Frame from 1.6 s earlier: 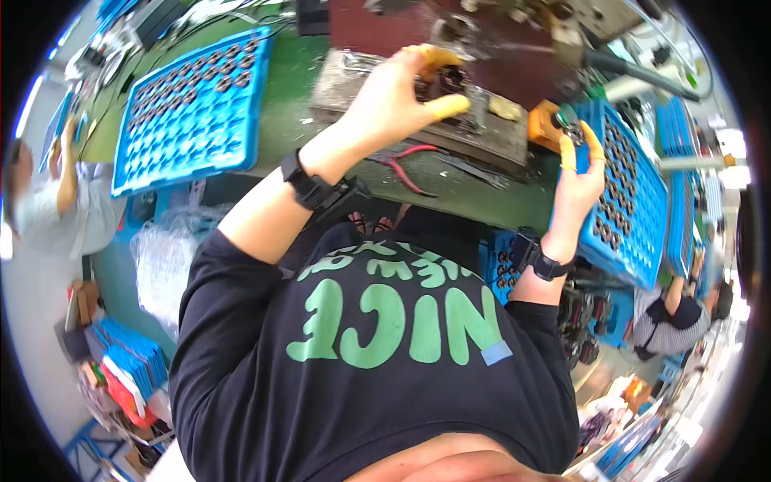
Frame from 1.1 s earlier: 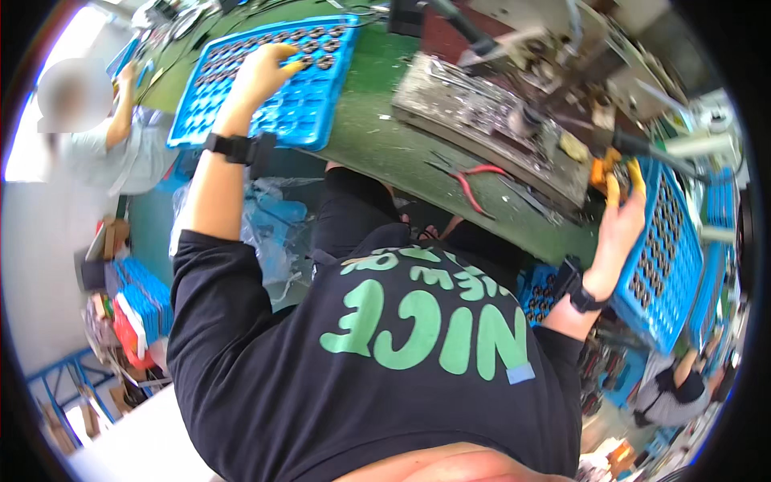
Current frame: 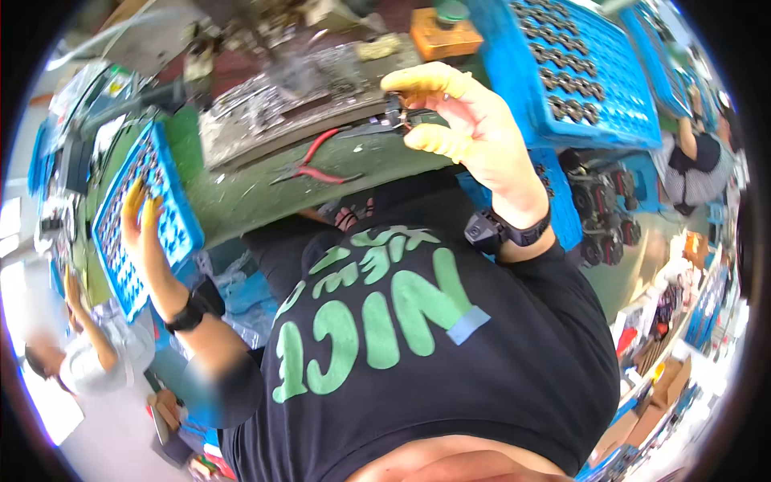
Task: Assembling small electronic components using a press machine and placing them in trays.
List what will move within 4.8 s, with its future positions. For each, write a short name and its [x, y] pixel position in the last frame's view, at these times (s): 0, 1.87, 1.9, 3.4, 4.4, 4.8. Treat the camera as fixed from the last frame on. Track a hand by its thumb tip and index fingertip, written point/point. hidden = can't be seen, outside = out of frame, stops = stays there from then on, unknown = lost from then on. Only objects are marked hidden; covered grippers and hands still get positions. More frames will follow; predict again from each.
small round black component: [300, 66] [300, 66] [300, 66] [461, 42] [440, 46] [412, 87]
small round black component: [143, 196] [187, 190] [186, 189] [282, 69] [286, 75] [286, 75]
left hand: [148, 203]/[137, 186] [197, 196]/[180, 186] [197, 196]/[180, 187] [309, 78]/[278, 46] [165, 182]/[154, 174] [161, 180]/[149, 172]
right hand: [416, 142]/[404, 80] [393, 112]/[391, 83] [385, 108]/[383, 77] [447, 52]/[464, 24] [427, 64]/[438, 30] [404, 125]/[414, 63]

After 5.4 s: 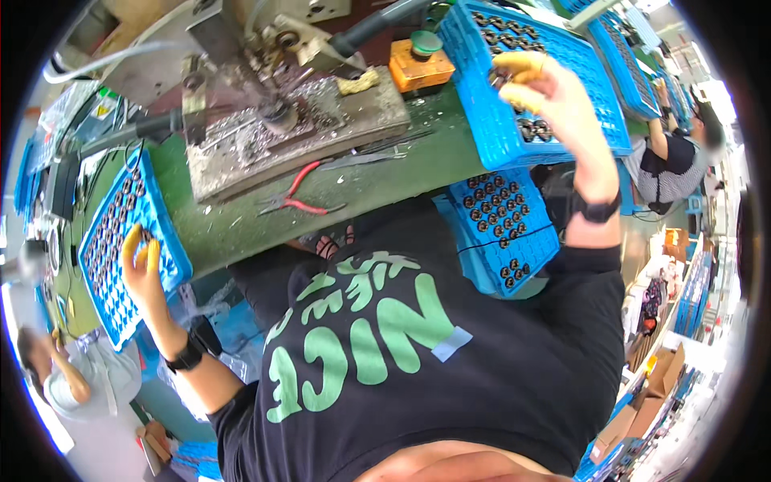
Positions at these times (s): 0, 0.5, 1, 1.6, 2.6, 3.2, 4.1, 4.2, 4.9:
small round black component: [501, 78] [554, 38] hidden hidden hidden hidden hidden hidden hidden
small round black component: [277, 111] [277, 111] [277, 111] [277, 111] [310, 92] [380, 111] [418, 68] [418, 67] [324, 196]
small round black component: [145, 240] [160, 237] [163, 216] [177, 218] [176, 207] [269, 102] stops
left hand: [152, 245]/[136, 228] [169, 247]/[150, 232] [174, 225]/[157, 213] [190, 223]/[171, 212] [190, 209]/[170, 195] [289, 110]/[264, 86] [205, 215]/[188, 198] [198, 228]/[186, 216] [306, 209]/[304, 177]
right hand: [506, 91]/[500, 64] [546, 42]/[551, 32] [515, 97]/[511, 75] [393, 153]/[392, 143] [319, 117]/[312, 72] [402, 128]/[376, 82] [414, 72]/[422, 51] [414, 74]/[422, 51] [320, 229]/[325, 172]

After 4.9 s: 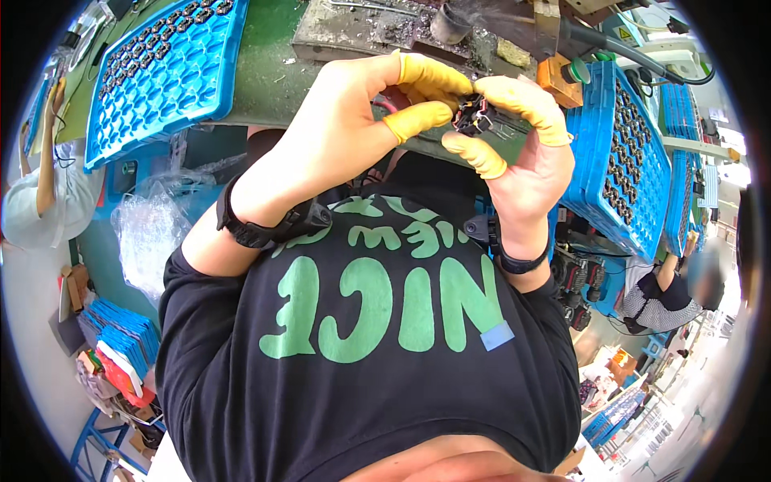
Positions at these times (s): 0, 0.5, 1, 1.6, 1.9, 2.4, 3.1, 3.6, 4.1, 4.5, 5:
small round black component: [472, 114] [476, 118] [506, 151] [548, 224] [538, 213] hidden hidden hidden hidden hidden hidden
small round black component: [458, 12] [458, 12] [458, 12] [458, 12] [458, 12] [458, 12] [461, 11] [524, 43] [564, 88] [566, 80] [563, 75]
small round black component: [202, 16] [202, 16] [202, 16] [202, 16] [202, 16] [202, 16] [201, 13] outside [455, 9] [454, 11] [455, 18]
left hand: [437, 114]/[452, 86] [437, 114]/[450, 89] [386, 100]/[396, 76] [220, 70]/[227, 50] [200, 76]/[206, 58] [185, 19]/[184, 10] [209, 22]/[200, 12] outside [454, 32]/outside [463, 32]/outside [268, 25]/[262, 0]
right hand: [440, 140]/[488, 97] [435, 146]/[497, 106] [515, 174]/[515, 137] [548, 219]/[552, 218] [537, 210]/[541, 211] [533, 202]/[536, 198] [451, 36]/[476, 4] [501, 64]/[518, 31] [544, 109]/[553, 70] [546, 91]/[574, 76] [551, 83]/[576, 73]

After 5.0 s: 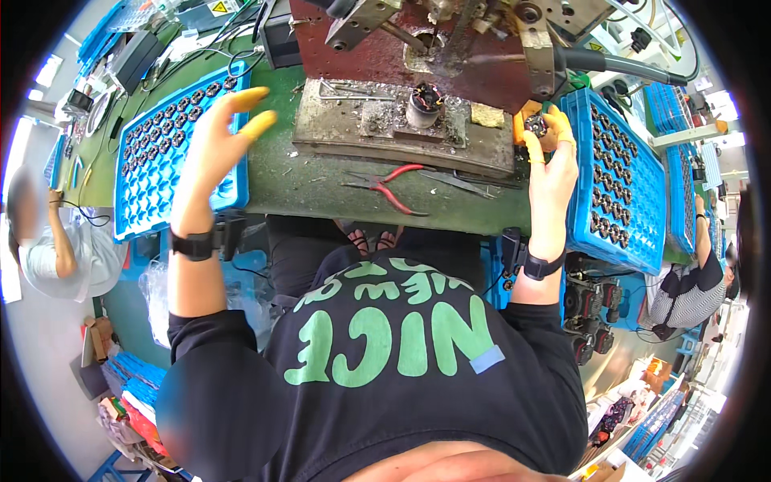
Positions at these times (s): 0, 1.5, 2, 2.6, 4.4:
small round black component: [425, 96] [425, 96] [425, 96] [425, 96] [521, 147]
small round black component: [195, 113] [194, 107] [211, 120] [260, 134] [429, 96]
left hand: [270, 121]/[261, 95] [189, 116]/[184, 105] [213, 135]/[204, 112] [265, 147]/[253, 124] [439, 115]/[424, 81]
right hand: [528, 133]/[550, 117] [641, 169]/[646, 152] [481, 188]/[487, 169] [476, 189]/[484, 170] [507, 159]/[531, 142]

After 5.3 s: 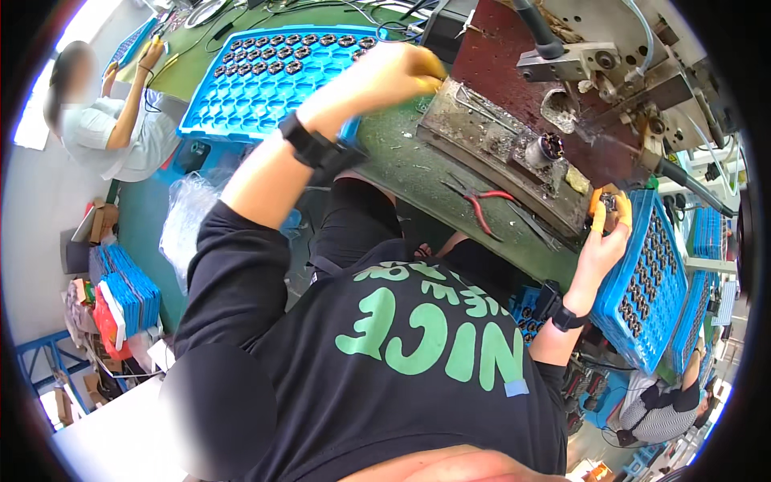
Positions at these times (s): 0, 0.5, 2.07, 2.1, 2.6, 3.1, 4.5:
small round black component: [608, 201] [643, 224] hidden hidden hidden hidden hidden
small round black component: [551, 146] [551, 146] [551, 146] [551, 146] [551, 146] [551, 146] [597, 223]
small round black component: [359, 55] [345, 45] [369, 89] [369, 89] [378, 98] [382, 100] [546, 139]
left hand: [436, 88]/[438, 72] [356, 59]/[348, 45] [370, 102]/[365, 80] [370, 102]/[366, 80] [380, 108]/[373, 87] [381, 110]/[379, 88] [546, 154]/[549, 120]
right hand: [603, 205]/[619, 198] [638, 236]/[651, 224] [556, 235]/[572, 222] [556, 235]/[572, 222] [561, 236]/[573, 223] [559, 172]/[564, 151] [580, 234]/[603, 205]

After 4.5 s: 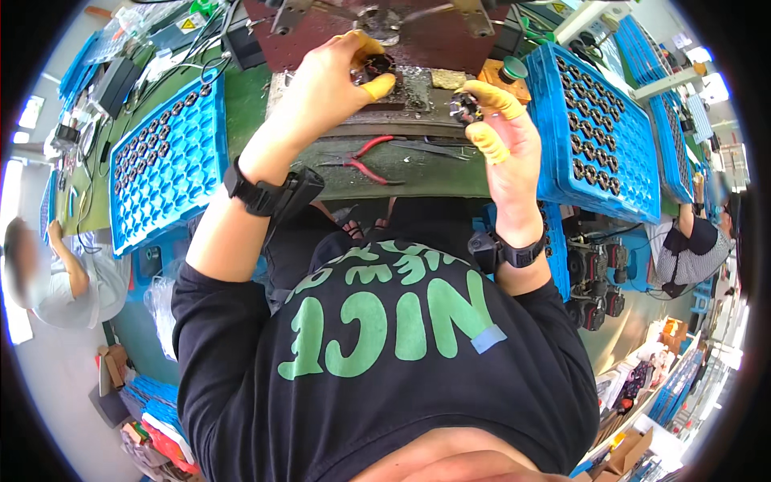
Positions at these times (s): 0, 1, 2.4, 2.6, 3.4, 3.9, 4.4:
small round black component: [465, 108] [481, 114] [631, 129] [625, 124] hidden hidden hidden
small round black component: [178, 107] [178, 107] [170, 110] [171, 106] [200, 136] [216, 144] [225, 146]
left hand: [390, 80]/[376, 47] [290, 136]/[288, 117] [177, 112]/[170, 107] [173, 111]/[167, 105] [211, 146]/[199, 131] [231, 149]/[214, 134] [236, 152]/[222, 139]
right hand: [462, 132]/[472, 86] [481, 134]/[468, 91] [626, 133]/[634, 124] [622, 126]/[629, 122] [537, 135]/[535, 120] [472, 142]/[481, 119] [471, 142]/[480, 119]

